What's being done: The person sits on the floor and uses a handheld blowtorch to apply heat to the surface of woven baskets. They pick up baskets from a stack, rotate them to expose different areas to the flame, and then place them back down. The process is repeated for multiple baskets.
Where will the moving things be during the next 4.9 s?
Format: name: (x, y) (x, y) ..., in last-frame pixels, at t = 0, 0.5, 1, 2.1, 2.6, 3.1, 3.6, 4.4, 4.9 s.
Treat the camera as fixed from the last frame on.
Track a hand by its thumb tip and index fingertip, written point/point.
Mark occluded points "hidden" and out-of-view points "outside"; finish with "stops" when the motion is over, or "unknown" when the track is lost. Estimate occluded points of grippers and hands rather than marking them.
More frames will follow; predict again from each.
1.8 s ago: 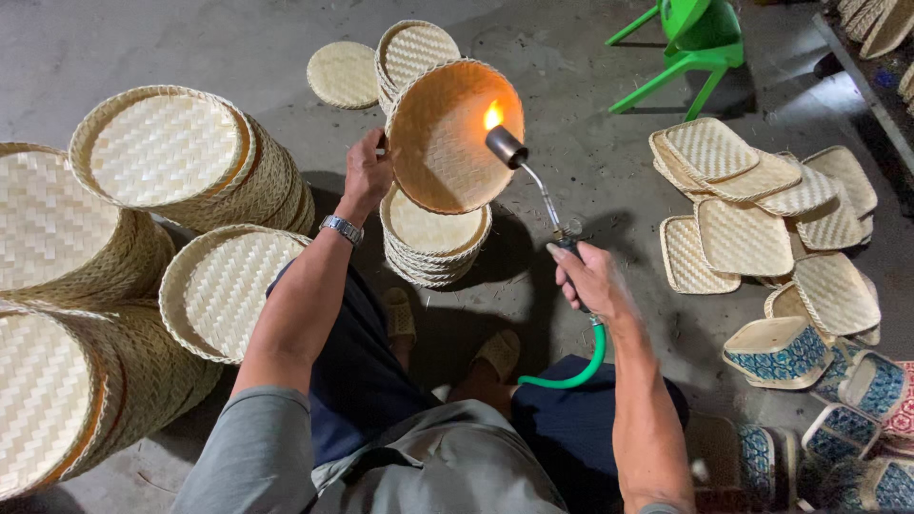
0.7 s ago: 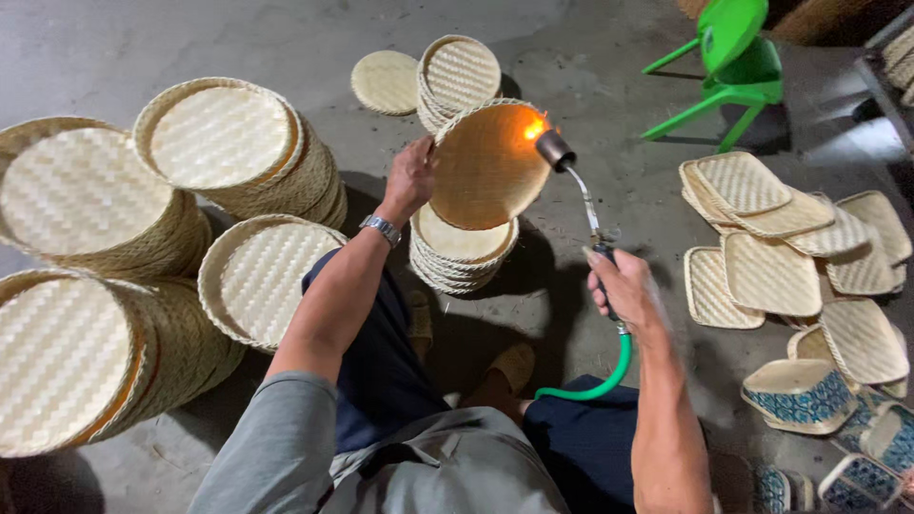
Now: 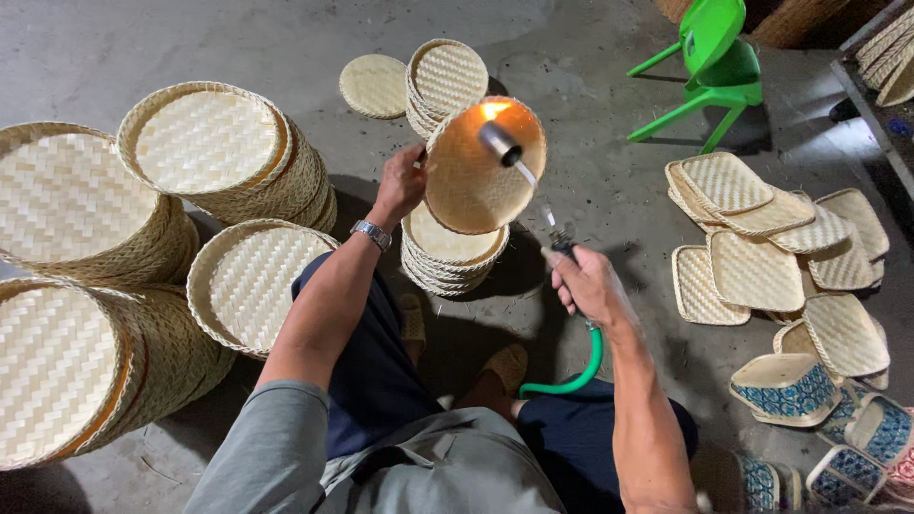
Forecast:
blowtorch with green hose: (550, 217) (521, 235) (568, 204) (597, 213) (568, 243) (550, 245) (522, 253) (536, 208) (523, 220)
round woven bamboo basket: (483, 166) (470, 136) (483, 153) (509, 281) (502, 185) (460, 128) (435, 117) (445, 120) (446, 120)
left hand: (427, 164)/(426, 155) (418, 156)/(418, 141) (428, 164)/(429, 148) (492, 219)/(499, 200) (448, 183)/(448, 178) (413, 162)/(409, 151) (389, 165)/(384, 152) (395, 164)/(390, 152) (396, 166)/(391, 155)
right hand: (551, 253)/(558, 277) (534, 277)/(546, 298) (567, 248)/(573, 267) (577, 271)/(587, 272) (578, 287)/(582, 310) (556, 294)/(560, 315) (536, 295)/(545, 315) (532, 246)/(541, 270) (522, 259)/(533, 281)

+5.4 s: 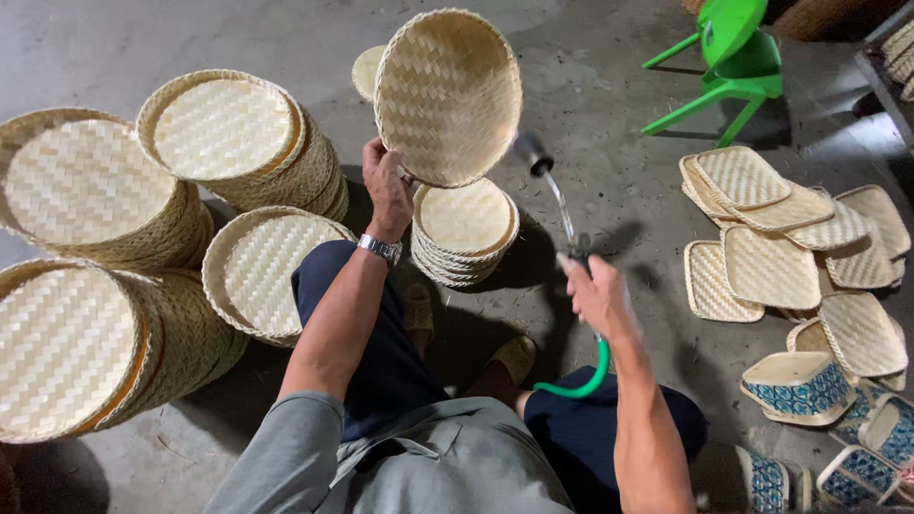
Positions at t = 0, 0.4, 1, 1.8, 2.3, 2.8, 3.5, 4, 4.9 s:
blowtorch with green hose: (567, 223) (559, 202) (562, 238) (602, 236) (572, 211) (645, 202) (628, 175) (607, 196) (537, 231)
round woven bamboo basket: (448, 99) (456, 108) (444, 95) (461, 141) (489, 180) (524, 198) (535, 234) (499, 194) (474, 167)
left hand: (396, 153)/(392, 136) (400, 149)/(397, 138) (390, 148)/(386, 133) (395, 139)/(401, 130) (438, 160)/(437, 163) (430, 181)/(446, 187) (559, 320)/(560, 278) (458, 187)/(463, 171) (422, 157)/(434, 157)
right hand: (564, 262)/(567, 281) (555, 239)/(561, 262) (563, 285)/(569, 309) (602, 275)/(605, 298) (578, 250)/(584, 277) (622, 250)/(625, 260) (588, 224)/(606, 226) (601, 244)/(603, 263) (550, 281)/(556, 300)

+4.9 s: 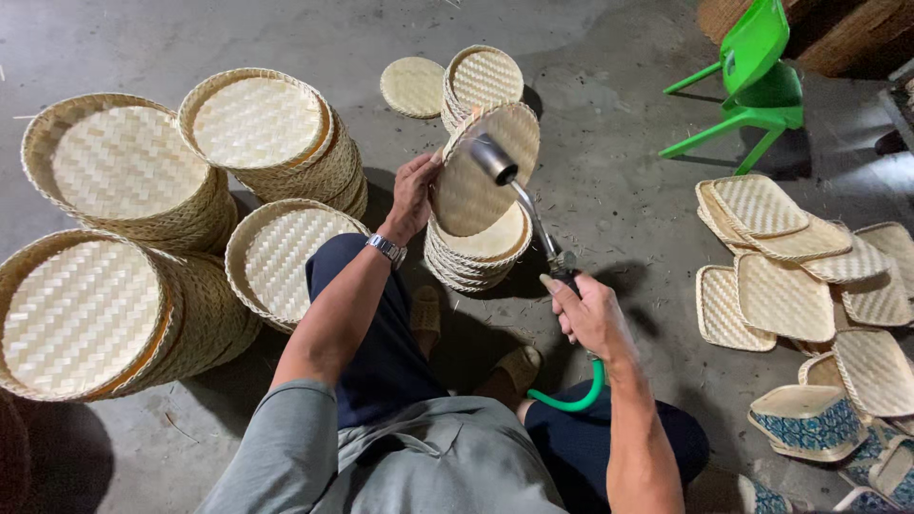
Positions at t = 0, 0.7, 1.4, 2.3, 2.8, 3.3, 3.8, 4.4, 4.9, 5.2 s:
blowtorch with green hose: (541, 231) (528, 246) (530, 260) (574, 258) (593, 257) (590, 251) (612, 231) (582, 224) (573, 237) (585, 232)
round woven bamboo basket: (486, 168) (472, 155) (448, 110) (452, 99) (461, 119) (467, 144) (473, 164) (489, 169) (496, 163) (495, 158)
left hand: (436, 156)/(447, 157) (430, 155)/(441, 143) (381, 133)/(387, 118) (367, 105)/(375, 101) (374, 104)/(381, 102) (392, 113)/(399, 114) (413, 125)/(421, 127) (441, 144)/(447, 144) (439, 140)/(445, 139) (434, 140)/(442, 137)
right hand: (552, 280)/(556, 300) (539, 291)/(543, 308) (553, 311)/(552, 320) (588, 304)/(593, 330) (600, 302)/(606, 327) (596, 299)/(598, 323) (618, 274)/(618, 300) (581, 273)/(589, 301) (586, 279)/(594, 307) (585, 272)/(593, 299)

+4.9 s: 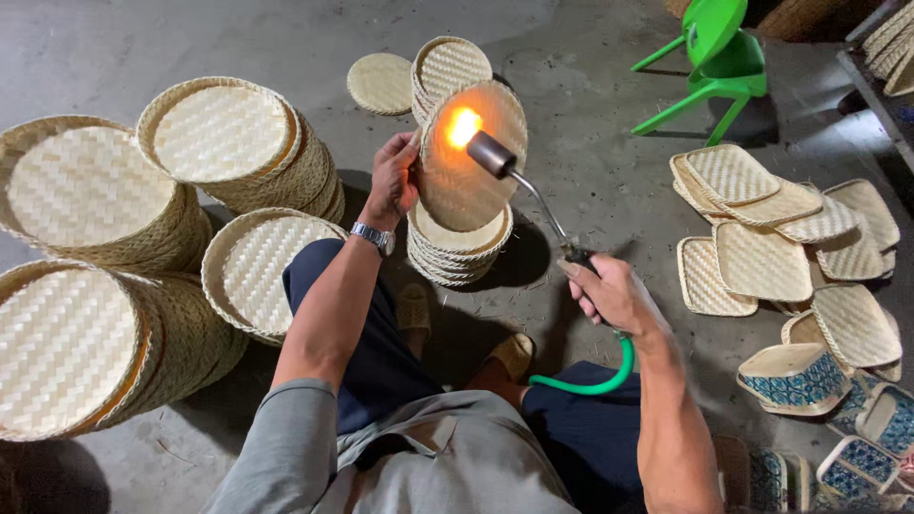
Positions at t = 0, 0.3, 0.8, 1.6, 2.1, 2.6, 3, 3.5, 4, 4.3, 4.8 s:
blowtorch with green hose: (554, 223) (565, 217) (596, 226) (582, 226) (575, 201) (600, 204) (598, 203) (595, 203) (585, 211) (596, 218) (597, 229)
round woven bamboo basket: (473, 156) (471, 151) (463, 144) (476, 155) (475, 153) (260, 166) (263, 261) (274, 261) (266, 254) stops
round woven bamboo basket: (460, 236) (460, 236) (460, 236) (460, 236) (460, 236) (460, 236) (460, 236) (460, 236) (460, 236) (460, 236) (450, 196)
left hand: (413, 137)/(420, 136) (408, 137)/(416, 134) (393, 130)/(400, 126) (418, 134)/(424, 134) (428, 130)/(433, 129) (321, 209)/(319, 200) (321, 317)/(324, 295) (221, 271)/(193, 254) (230, 265)/(175, 257) (415, 179)/(409, 157) (460, 254)/(462, 246)
right hand: (570, 264)/(580, 290) (568, 256)/(578, 282) (599, 265)/(609, 292) (586, 269)/(596, 293) (583, 254)/(592, 279) (596, 244)/(600, 260) (594, 248)/(598, 263) (593, 248)/(596, 266) (582, 252)/(586, 269) (587, 260)/(588, 278) (583, 269)/(585, 291)

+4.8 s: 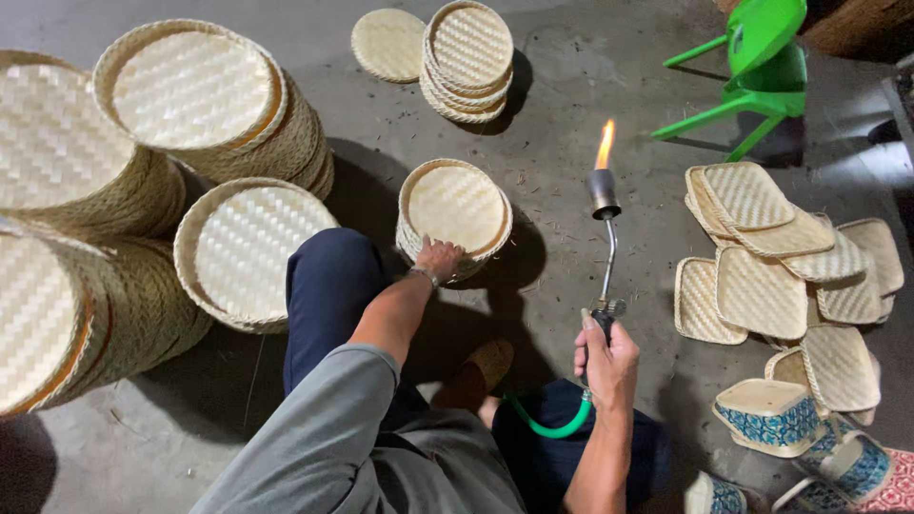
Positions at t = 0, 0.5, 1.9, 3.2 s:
blowtorch with green hose: (608, 274) (588, 292) (560, 271) (569, 301)
round woven bamboo basket: (453, 208) (463, 188) (480, 154) (464, 106)
left hand: (456, 259)/(460, 251) (471, 206)/(473, 208) (415, 116)/(425, 123) (370, 96)/(383, 97)
right hand: (586, 316)/(584, 339) (572, 329)/(570, 352) (550, 320)/(547, 341) (564, 353)/(559, 370)

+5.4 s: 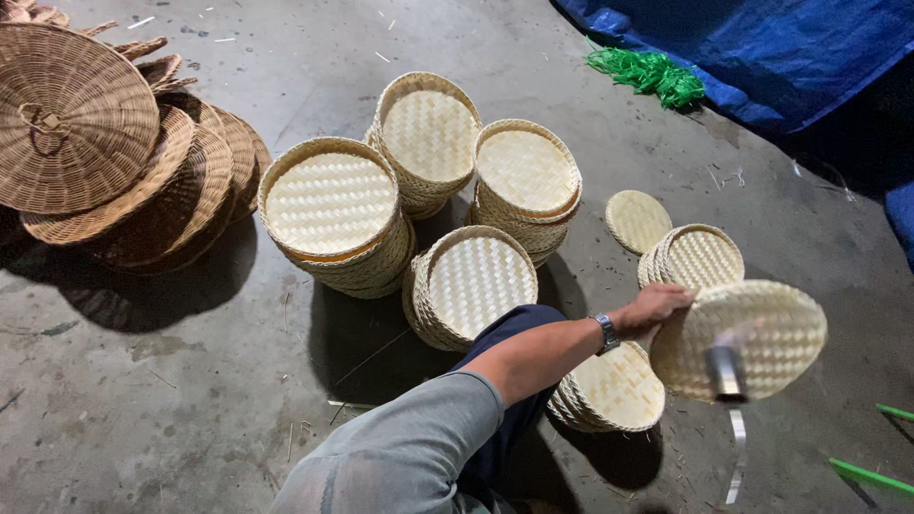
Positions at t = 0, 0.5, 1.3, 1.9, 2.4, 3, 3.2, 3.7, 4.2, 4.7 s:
blowtorch with green hose: (737, 471) (765, 442) (702, 434) (741, 488) (789, 500) (778, 489) (777, 491) (812, 477) (778, 410) (841, 479)
round woven bamboo basket: (740, 340) (700, 315) (722, 295) (712, 275) (703, 325) (714, 281) (736, 283) (734, 321) (738, 338) (743, 368)
left hand: (696, 295)/(695, 311) (652, 268)/(663, 272) (658, 266)/(676, 264) (638, 238)/(657, 240) (661, 267)/(667, 273) (677, 330)/(679, 334) (670, 346)/(678, 353) (651, 380)/(665, 381) (653, 395)/(661, 393) (655, 435)/(688, 436)
right hand: (706, 478)/(689, 489) (736, 489)/(720, 510) (683, 483)/(671, 513) outside outside outside outside (776, 500)/outside (745, 444)/(726, 468) (757, 462)/(755, 478)

